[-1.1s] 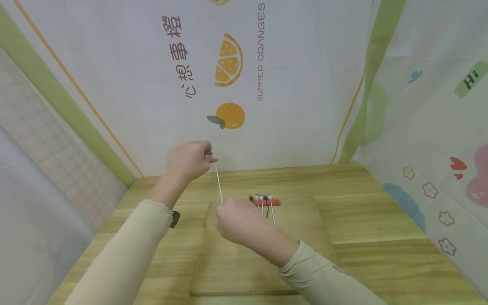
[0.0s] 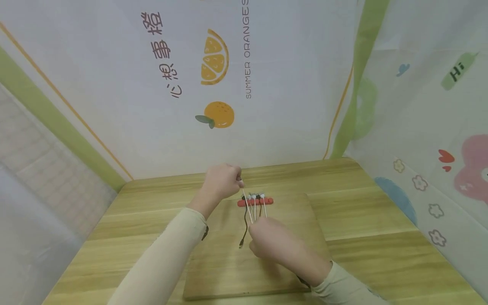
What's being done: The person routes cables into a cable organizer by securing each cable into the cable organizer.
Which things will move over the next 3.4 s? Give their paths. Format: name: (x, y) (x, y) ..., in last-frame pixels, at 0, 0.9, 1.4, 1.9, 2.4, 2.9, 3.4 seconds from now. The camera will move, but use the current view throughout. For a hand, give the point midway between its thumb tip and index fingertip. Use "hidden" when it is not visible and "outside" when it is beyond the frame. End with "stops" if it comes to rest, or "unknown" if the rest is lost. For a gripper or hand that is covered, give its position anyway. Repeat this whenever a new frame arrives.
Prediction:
white charging cable: (248, 206) (266, 214) (271, 214) stops
left hand: (237, 185) (257, 193) (263, 193) stops
right hand: (255, 245) (269, 252) (273, 250) stops

